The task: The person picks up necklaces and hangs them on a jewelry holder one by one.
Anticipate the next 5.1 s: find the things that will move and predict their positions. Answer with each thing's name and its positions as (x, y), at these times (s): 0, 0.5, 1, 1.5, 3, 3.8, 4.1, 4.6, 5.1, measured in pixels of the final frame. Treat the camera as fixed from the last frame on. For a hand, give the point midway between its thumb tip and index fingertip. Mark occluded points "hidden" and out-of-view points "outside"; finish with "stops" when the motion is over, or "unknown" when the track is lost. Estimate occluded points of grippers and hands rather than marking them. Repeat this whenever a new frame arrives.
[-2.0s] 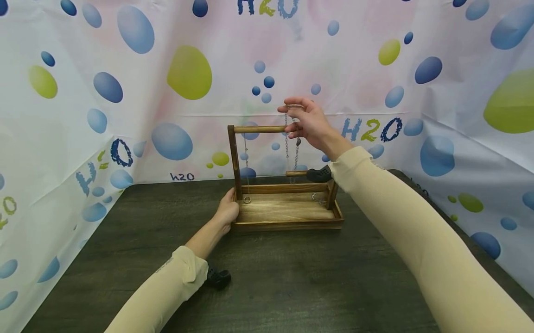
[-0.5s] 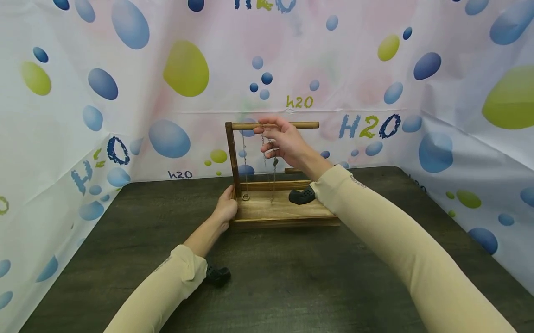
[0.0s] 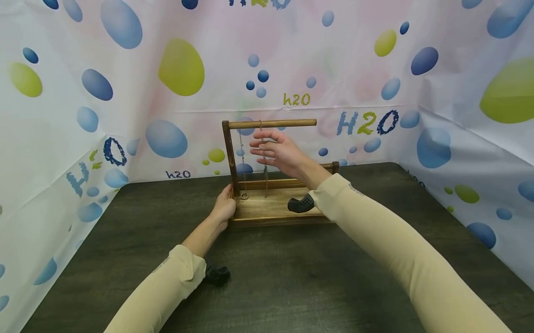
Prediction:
right hand: (256, 140) (260, 144) (269, 141) (265, 154) (303, 187) (303, 189) (302, 189) (296, 191) (293, 193)

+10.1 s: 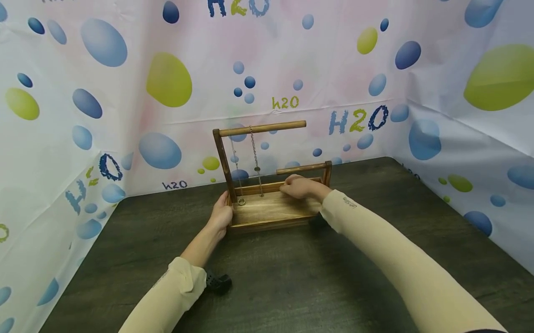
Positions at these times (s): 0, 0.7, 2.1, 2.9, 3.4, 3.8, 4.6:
thin silver necklace: hidden (266, 202) (251, 181) (254, 173) (259, 175) (260, 174) (276, 174)
right hand: (284, 192) (259, 192) (236, 166) (252, 161) (254, 158) (255, 159) (275, 164)

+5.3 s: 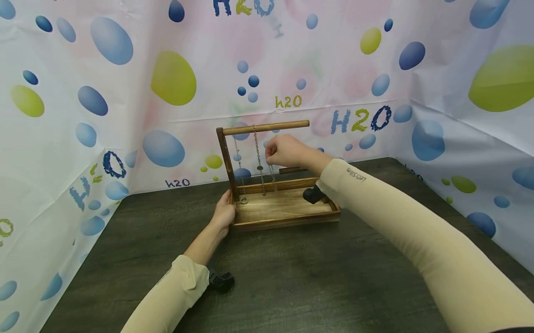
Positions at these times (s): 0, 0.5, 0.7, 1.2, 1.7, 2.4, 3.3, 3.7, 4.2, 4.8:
thin silver necklace: (273, 175) (261, 167) (267, 165) (264, 168) (267, 165) (263, 162) (287, 161) (297, 155) (308, 153) (323, 147)
right hand: (268, 161) (259, 146) (257, 145) (256, 147) (258, 144) (259, 137) (279, 129) (290, 125) (304, 117) (315, 110)

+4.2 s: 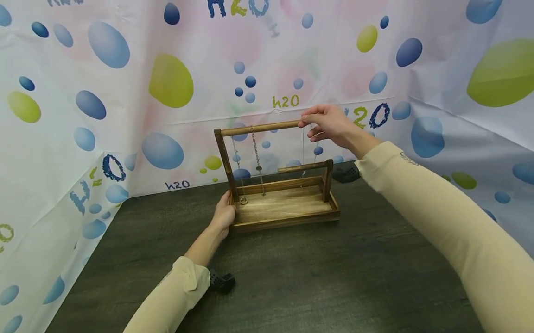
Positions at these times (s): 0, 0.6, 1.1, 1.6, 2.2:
thin silver necklace: (306, 153) (321, 146) (297, 149) (284, 147) (279, 153)
right hand: (301, 117) (312, 109) (291, 109) (276, 110) (276, 126)

